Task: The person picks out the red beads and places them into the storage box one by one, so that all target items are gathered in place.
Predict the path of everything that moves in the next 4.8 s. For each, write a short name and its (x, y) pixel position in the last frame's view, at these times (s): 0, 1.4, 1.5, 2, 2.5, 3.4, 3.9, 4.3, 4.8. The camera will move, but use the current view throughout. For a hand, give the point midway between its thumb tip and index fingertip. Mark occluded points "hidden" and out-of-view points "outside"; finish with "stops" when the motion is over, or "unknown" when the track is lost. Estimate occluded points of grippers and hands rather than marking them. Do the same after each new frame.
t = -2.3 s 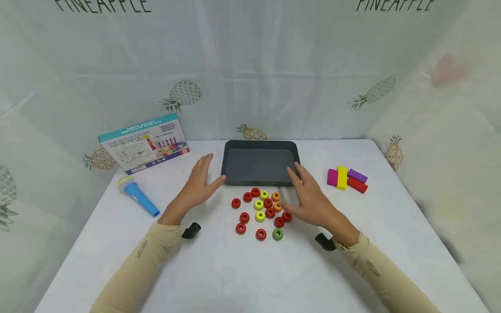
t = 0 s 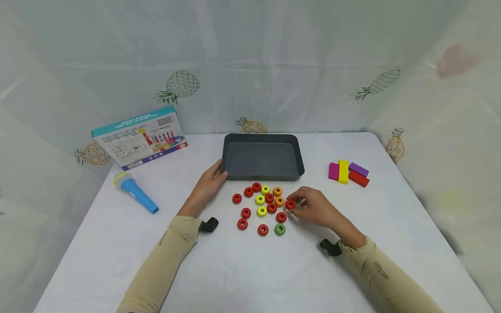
red ring bead: (290, 205) (284, 168) stops
right hand: (290, 208) (286, 170) (285, 169) (283, 168) (283, 169) (283, 170) (283, 167) (285, 181) (283, 209)

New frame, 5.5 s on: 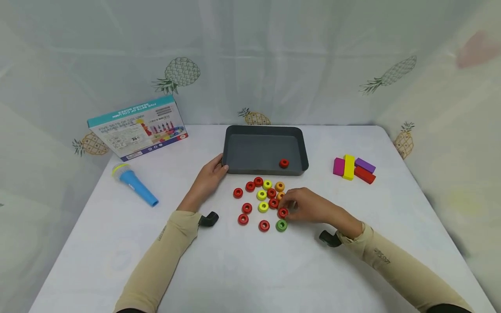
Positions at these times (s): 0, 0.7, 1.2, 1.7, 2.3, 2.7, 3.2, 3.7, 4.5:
red ring bead: (283, 212) (283, 193) (282, 175) (280, 168) (282, 154) stops
right hand: (284, 216) (284, 196) (284, 179) (283, 171) (284, 155) (286, 153) stops

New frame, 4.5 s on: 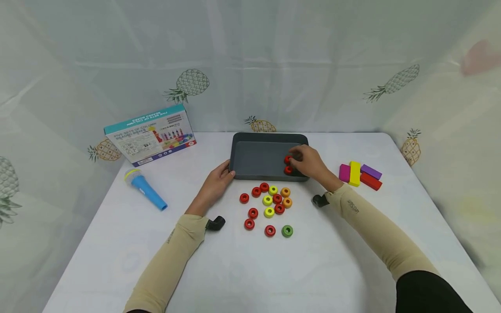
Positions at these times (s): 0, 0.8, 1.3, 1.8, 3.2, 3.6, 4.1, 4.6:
red ring bead: (279, 209) (279, 209) (279, 209) (279, 209) (279, 209) (280, 204) (280, 192) (280, 178)
right hand: (292, 156) (290, 167) (283, 189) (276, 207) (277, 213) (280, 209) (280, 196) (280, 181)

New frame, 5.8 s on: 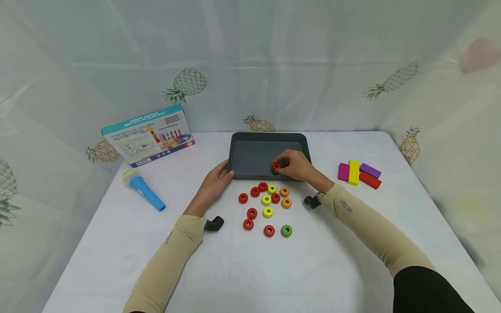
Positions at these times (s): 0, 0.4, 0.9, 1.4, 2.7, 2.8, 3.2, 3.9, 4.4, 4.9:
red ring bead: (276, 198) (276, 198) (276, 198) (276, 198) (276, 197) (276, 197) (276, 197) (280, 187) (281, 177) (280, 165)
right hand: (276, 168) (277, 169) (277, 168) (276, 174) (275, 201) (275, 201) (275, 201) (280, 191) (281, 179) (281, 167)

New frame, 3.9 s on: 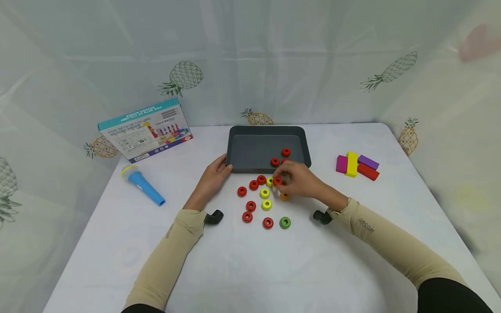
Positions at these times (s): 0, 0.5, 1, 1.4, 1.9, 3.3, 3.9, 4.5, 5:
red ring bead: (278, 181) (279, 170) (278, 158) (277, 152) (275, 150) stops
right hand: (278, 185) (279, 172) (278, 160) (278, 153) (276, 151) (276, 152) (269, 187) (265, 217) (264, 223)

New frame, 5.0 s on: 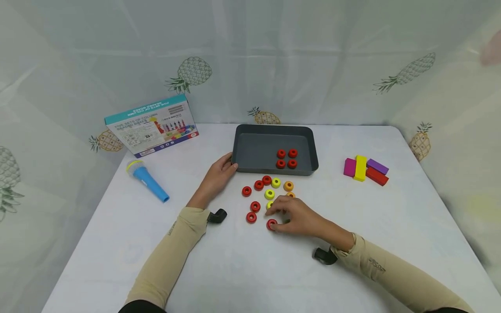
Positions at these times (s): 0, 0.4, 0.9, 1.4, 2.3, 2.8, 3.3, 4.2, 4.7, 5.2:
red ring bead: (272, 224) (272, 224) (273, 224) (272, 221) (272, 197) (275, 183) (276, 171) (273, 162) stops
right hand: (269, 225) (270, 231) (270, 231) (270, 225) (272, 201) (274, 185) (275, 173) (272, 164) stops

